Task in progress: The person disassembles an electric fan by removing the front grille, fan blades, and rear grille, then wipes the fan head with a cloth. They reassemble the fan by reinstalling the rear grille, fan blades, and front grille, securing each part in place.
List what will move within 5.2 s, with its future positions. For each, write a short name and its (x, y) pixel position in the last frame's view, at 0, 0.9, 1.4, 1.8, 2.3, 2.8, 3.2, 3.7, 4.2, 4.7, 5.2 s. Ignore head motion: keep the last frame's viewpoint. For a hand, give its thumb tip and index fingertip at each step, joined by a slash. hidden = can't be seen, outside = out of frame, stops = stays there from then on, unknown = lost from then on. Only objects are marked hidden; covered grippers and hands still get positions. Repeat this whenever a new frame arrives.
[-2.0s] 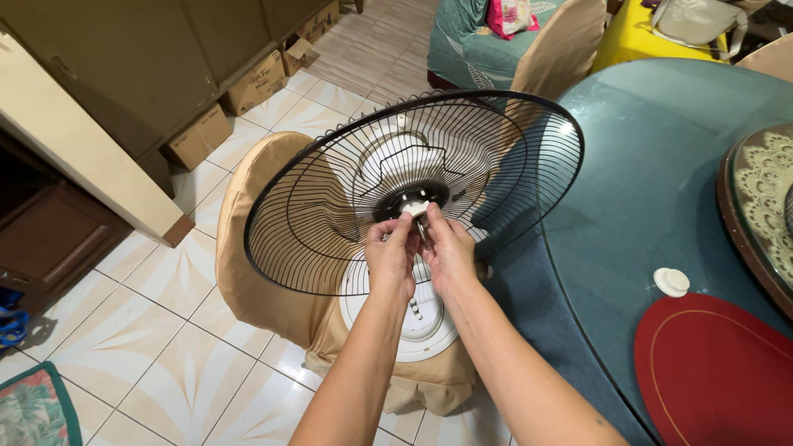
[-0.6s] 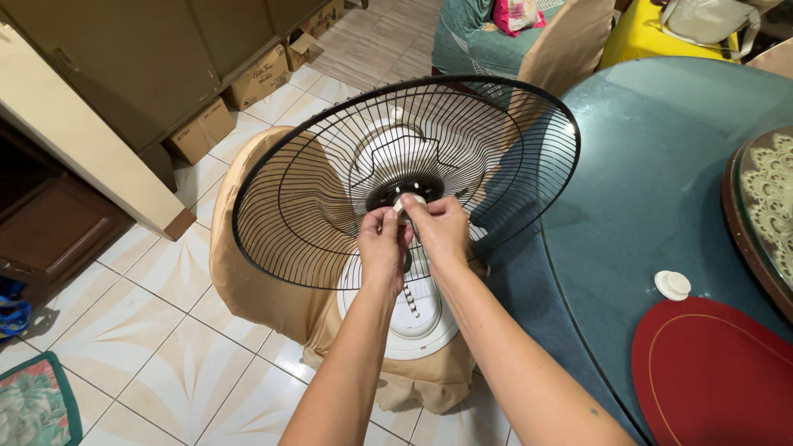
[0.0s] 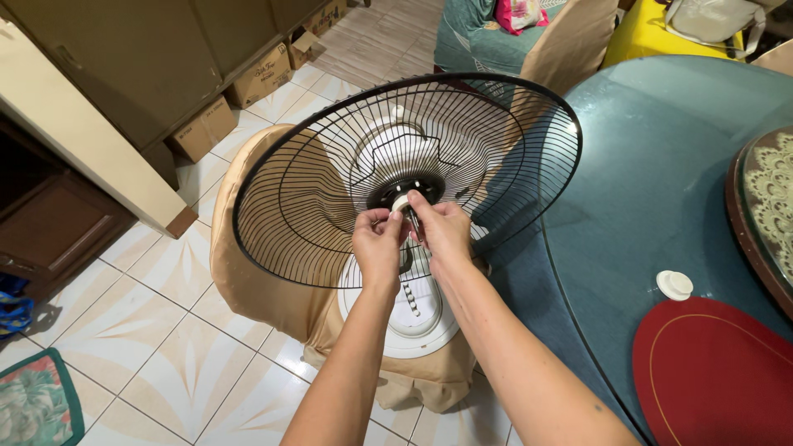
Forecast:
left hand: (395, 211)/(391, 211) (394, 202)/(402, 217) (398, 198)/(403, 217) (392, 204)/(408, 216) (391, 203)/(406, 210) (389, 200)/(401, 213) (400, 207)/(405, 207) (399, 213)/(397, 207) (399, 210)/(395, 203) (398, 207)/(398, 192) (398, 205)/(399, 190)
right hand: (414, 193)/(426, 212) (434, 199)/(423, 214) (429, 197)/(425, 213) (416, 194)/(434, 210) (423, 191)/(420, 208) (413, 194)/(421, 214) (439, 199)/(412, 210) (435, 202)/(411, 209) (412, 193)/(427, 207) (440, 201)/(419, 219) (436, 196)/(417, 207)

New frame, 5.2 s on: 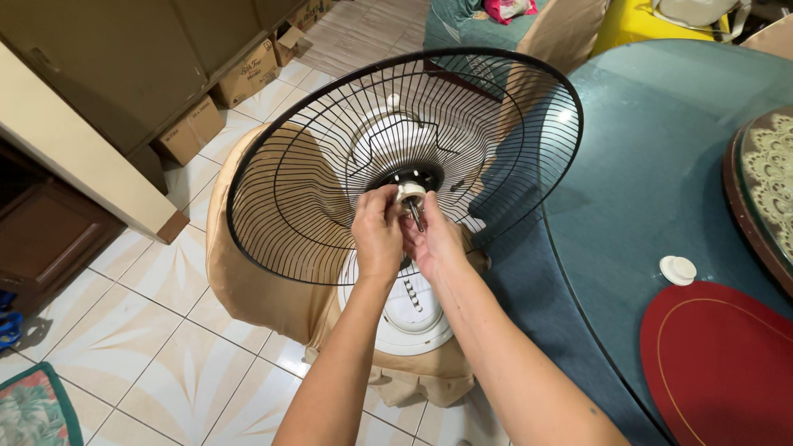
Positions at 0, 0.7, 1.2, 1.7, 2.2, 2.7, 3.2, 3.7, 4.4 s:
white plastic lock nut: (410, 195) (408, 196) (410, 193) (418, 211) (419, 223) (422, 242) (429, 235) (426, 233) (427, 214)
left hand: (394, 205)/(394, 190) (396, 208)/(390, 198) (394, 203)/(392, 192) (408, 228)/(402, 215) (414, 236)/(411, 236) (406, 250)/(404, 240) (412, 246)/(410, 233) (415, 245)/(409, 236) (412, 227)/(407, 217)
right hand: (433, 194)/(413, 206) (427, 184)/(414, 202) (429, 186)/(412, 199) (433, 205)/(424, 206) (434, 233)/(434, 227) (436, 246)/(429, 223) (442, 236)/(438, 222) (441, 237)/(440, 222) (439, 220)/(438, 215)

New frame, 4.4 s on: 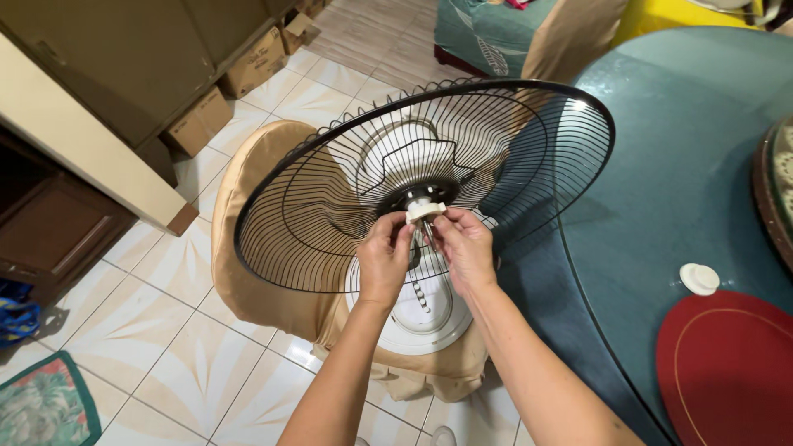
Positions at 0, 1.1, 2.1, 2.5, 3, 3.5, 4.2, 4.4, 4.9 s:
left hand: (409, 225)/(404, 215) (397, 224)/(401, 209) (398, 223)/(405, 198) (406, 219)/(404, 199) (398, 226)/(410, 202) (398, 223)/(408, 196) (391, 225)/(398, 217) (386, 225)/(394, 216) (402, 217)/(404, 210)
right hand: (438, 217)/(437, 212) (413, 212)/(432, 215) (407, 227)/(426, 207) (446, 223)/(428, 223) (418, 212)/(435, 218) (420, 210)/(424, 220) (417, 204)/(423, 214) (405, 207)/(429, 214) (407, 220)/(438, 207)

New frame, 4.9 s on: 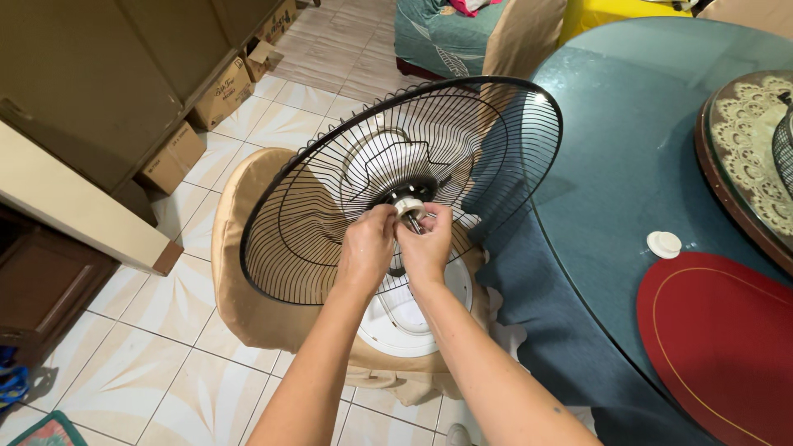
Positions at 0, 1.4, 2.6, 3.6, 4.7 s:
white plastic lock nut: (409, 209) (410, 208) (407, 212) (394, 207) (392, 206)
left hand: (391, 217)/(392, 211) (385, 198)/(392, 204) (391, 223)/(386, 221) (386, 221)/(383, 214) (381, 207)/(389, 218)
right hand: (396, 220)/(422, 205) (411, 215)/(421, 204) (408, 216)/(421, 207) (409, 191)/(414, 206) (392, 197)/(416, 206)

